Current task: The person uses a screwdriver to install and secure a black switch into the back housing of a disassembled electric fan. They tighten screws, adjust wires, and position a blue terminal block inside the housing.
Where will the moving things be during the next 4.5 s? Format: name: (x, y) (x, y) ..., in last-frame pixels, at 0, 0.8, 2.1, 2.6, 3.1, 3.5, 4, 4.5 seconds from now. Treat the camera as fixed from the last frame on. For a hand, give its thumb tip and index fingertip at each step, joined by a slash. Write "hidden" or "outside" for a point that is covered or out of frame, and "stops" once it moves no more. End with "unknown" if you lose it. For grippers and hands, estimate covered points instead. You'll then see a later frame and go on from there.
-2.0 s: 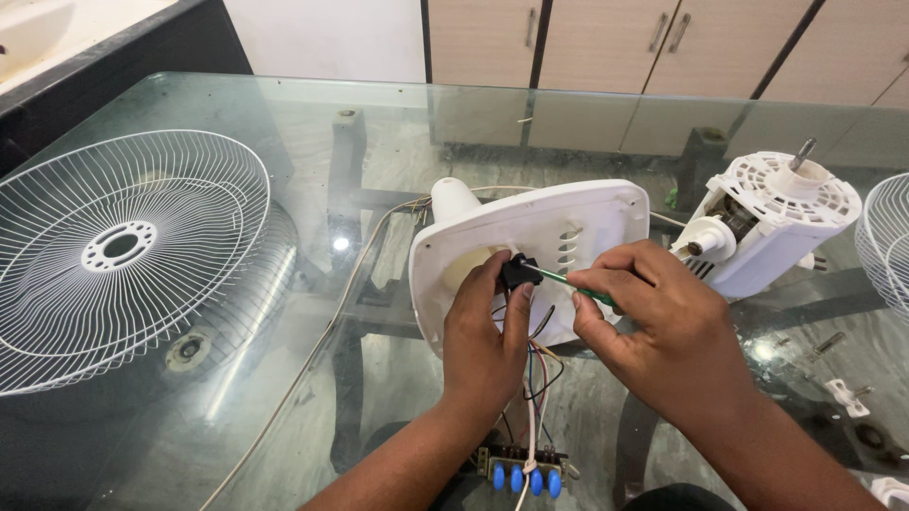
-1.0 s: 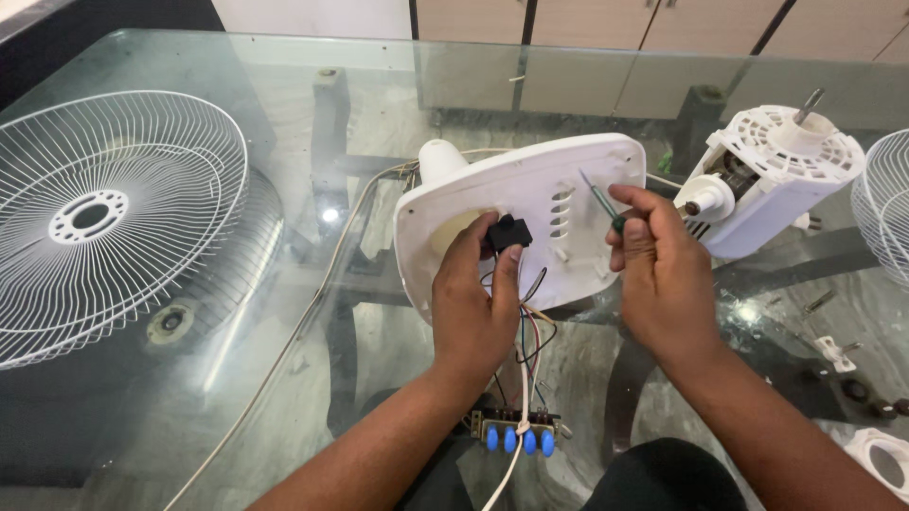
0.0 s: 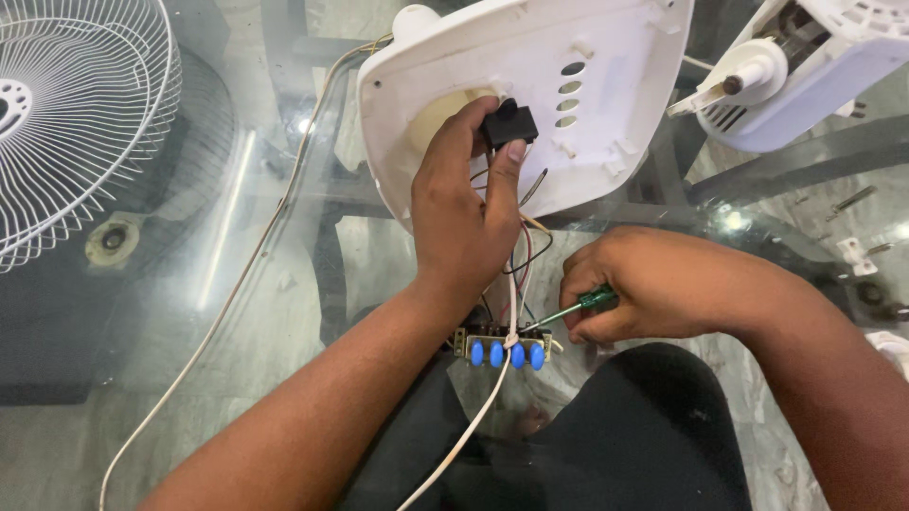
green-handled screwdriver: (579, 305) (619, 145) (615, 151) (600, 155) (572, 114) (579, 117) (579, 118) (564, 117)
small black box switch with wires: (508, 126) (545, 140) (563, 167) (552, 172) (525, 137) stops
white plastic fan base housing: (523, 88) (523, 88) (523, 88) (523, 88) (549, 77) (550, 79) (554, 79) (545, 81)
left hand: (515, 146)/(490, 105) (551, 163)/(537, 115) (565, 190)/(567, 138) (465, 75)/outside (474, 72)/(440, 1) (472, 79)/(465, 25) (496, 91)/(484, 35) (521, 200)/(498, 131)
right hand: (581, 343)/(582, 330) (582, 160)/(580, 144) (585, 163)/(578, 138) (574, 169)/(576, 151) (547, 131)/(550, 108) (551, 136)/(552, 114) (551, 134)/(552, 114) (544, 132)/(537, 113)

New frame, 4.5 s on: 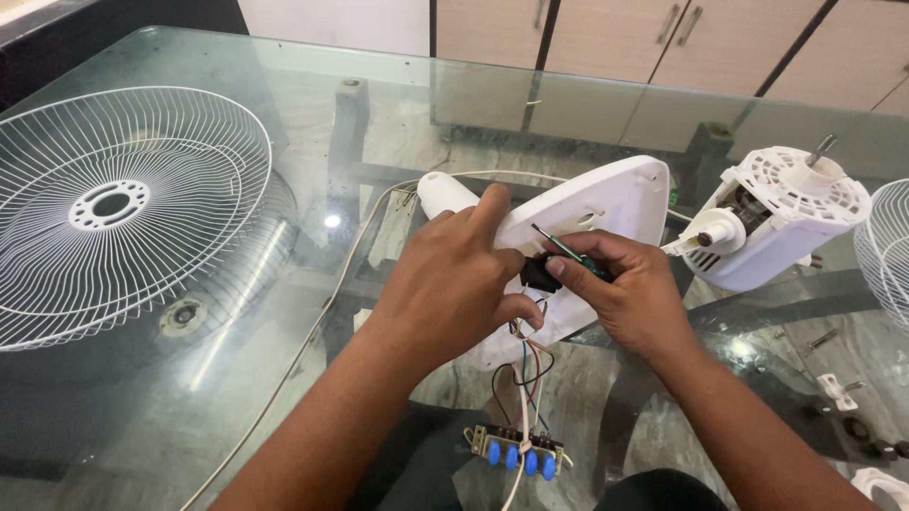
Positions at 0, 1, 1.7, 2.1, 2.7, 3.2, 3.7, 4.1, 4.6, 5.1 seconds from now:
green-handled screwdriver: (572, 255) (565, 252) (556, 253) (556, 252) (624, 227) (617, 287) (606, 289) (602, 287) (569, 272) (572, 273)
left hand: (539, 324)/(521, 268) (522, 287)/(519, 265) (518, 282)/(504, 268) (521, 281)/(506, 263) (518, 280)/(507, 266) (533, 295)/(513, 261) (532, 293)/(513, 262) (527, 290)/(509, 262) (520, 279)/(509, 260) (526, 279)/(512, 254)
right hand: (556, 267)/(550, 250) (552, 266)/(542, 248) (543, 263)/(528, 251) (541, 264)/(530, 250) (627, 246)/(628, 237) (601, 295)/(609, 274) (588, 299)/(602, 283) (585, 298)/(598, 282) (577, 301)/(588, 286) (572, 296)/(592, 293)

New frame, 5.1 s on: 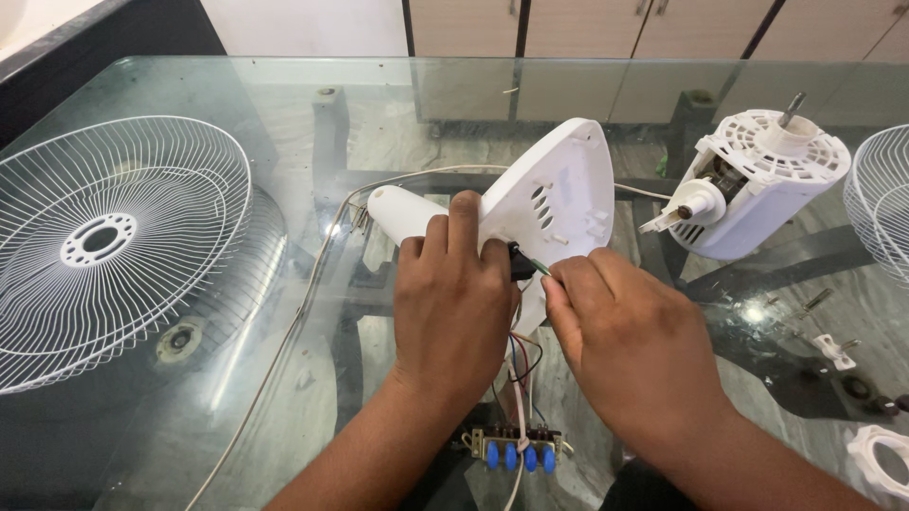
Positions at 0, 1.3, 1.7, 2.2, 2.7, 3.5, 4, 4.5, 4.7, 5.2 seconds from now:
green-handled screwdriver: (544, 270) (567, 274) (539, 260) (543, 260) (558, 271) (584, 266) (592, 274) (584, 253) (602, 260) (600, 259)
white plastic fan base housing: (525, 221) (524, 219) (522, 221) (520, 218) (522, 219) (532, 224) stops
left hand: (501, 279)/(484, 256) (497, 279)/(484, 259) (497, 279)/(482, 256) (496, 281)/(480, 254) (500, 283)/(485, 256) (521, 296)/(500, 251) (502, 259)/(502, 221) (474, 245)/(462, 189) (485, 280)/(475, 194) (477, 271)/(487, 229)
right hand: (546, 293)/(566, 288) (558, 292)/(574, 265) (548, 283)/(561, 267) (555, 283)/(568, 271) (559, 291)/(572, 272) (573, 265)/(580, 257) (575, 287)/(584, 258) (593, 265)/(596, 251) (600, 274)/(596, 244) (600, 267)/(606, 247)

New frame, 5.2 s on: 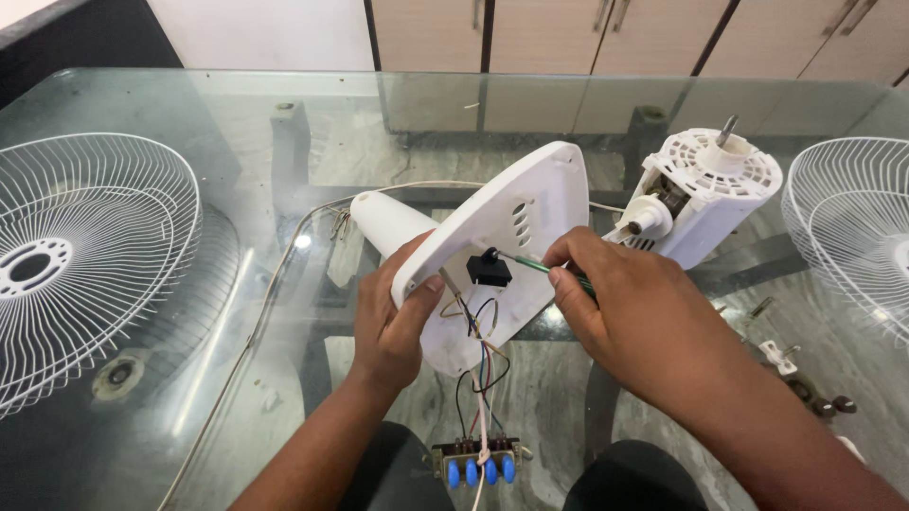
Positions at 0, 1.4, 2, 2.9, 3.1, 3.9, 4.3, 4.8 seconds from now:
green-handled screwdriver: (555, 273) (543, 271) (535, 263) (536, 260) (528, 261) (548, 269) (537, 274) (524, 262)
left hand: (434, 287)/(445, 243) (432, 283)/(445, 240) (434, 289)/(442, 244) (436, 300)/(442, 251) (439, 300)/(445, 249) (436, 304)/(445, 251) (436, 302)/(445, 252) (440, 310)/(449, 259)
right hand: (555, 280)/(560, 260) (541, 283)/(554, 264) (543, 272)/(556, 262) (537, 280)/(546, 264) (532, 284)/(543, 265) (542, 285)/(556, 269) (532, 290)/(543, 275) (534, 284)/(539, 266)

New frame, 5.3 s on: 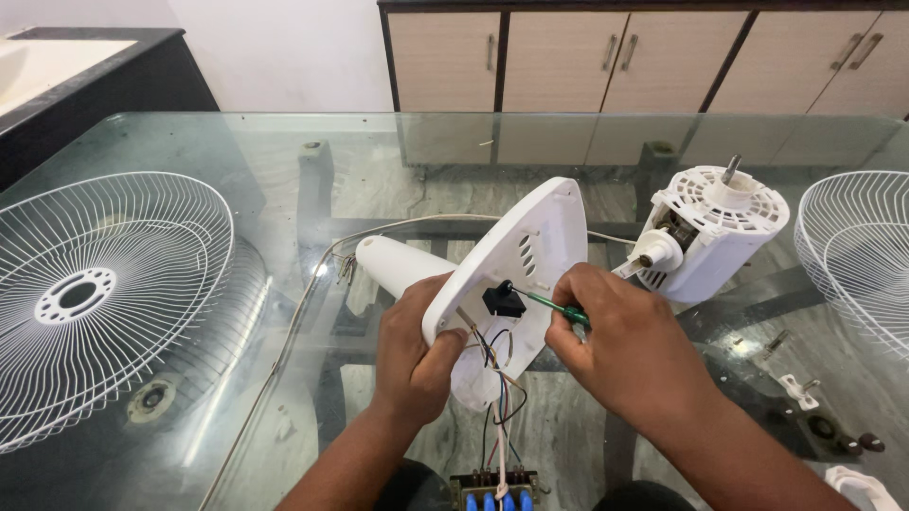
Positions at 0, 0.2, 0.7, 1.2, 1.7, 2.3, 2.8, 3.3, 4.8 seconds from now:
green-handled screwdriver: (561, 309) (542, 303) (559, 310) (545, 298) (559, 310) (573, 314) (576, 316) (569, 310) (544, 304)

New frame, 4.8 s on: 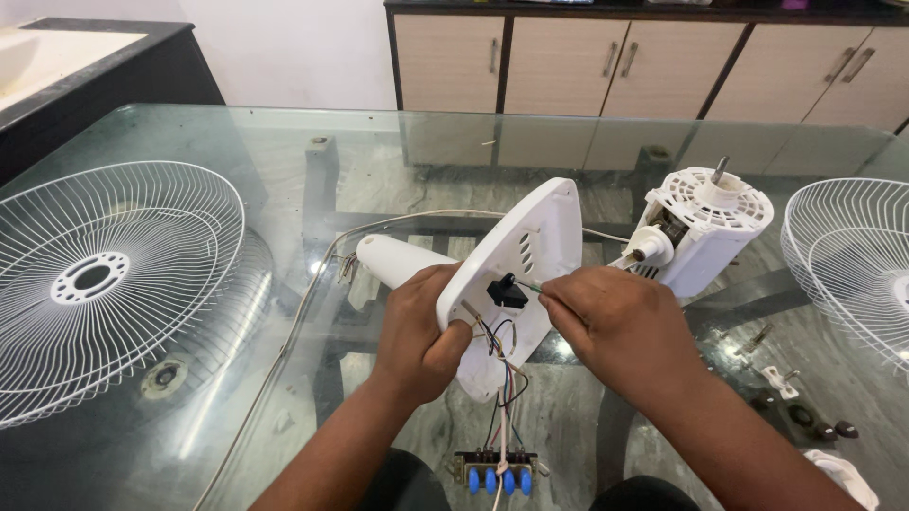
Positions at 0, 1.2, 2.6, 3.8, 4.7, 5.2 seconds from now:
green-handled screwdriver: (535, 288) (523, 296) (519, 294) (545, 325) (530, 310) (516, 303)
small black box switch with wires: (507, 292) (491, 294) (492, 294) (495, 302) (498, 308) (492, 302)
white plastic fan base housing: (507, 263) (484, 267) (487, 268) (489, 277) stops
right hand: (551, 308)/(550, 295) (530, 304)/(525, 306) (526, 316)/(534, 306) (538, 304)/(527, 315) (531, 305)/(526, 316) (523, 324)/(528, 310)

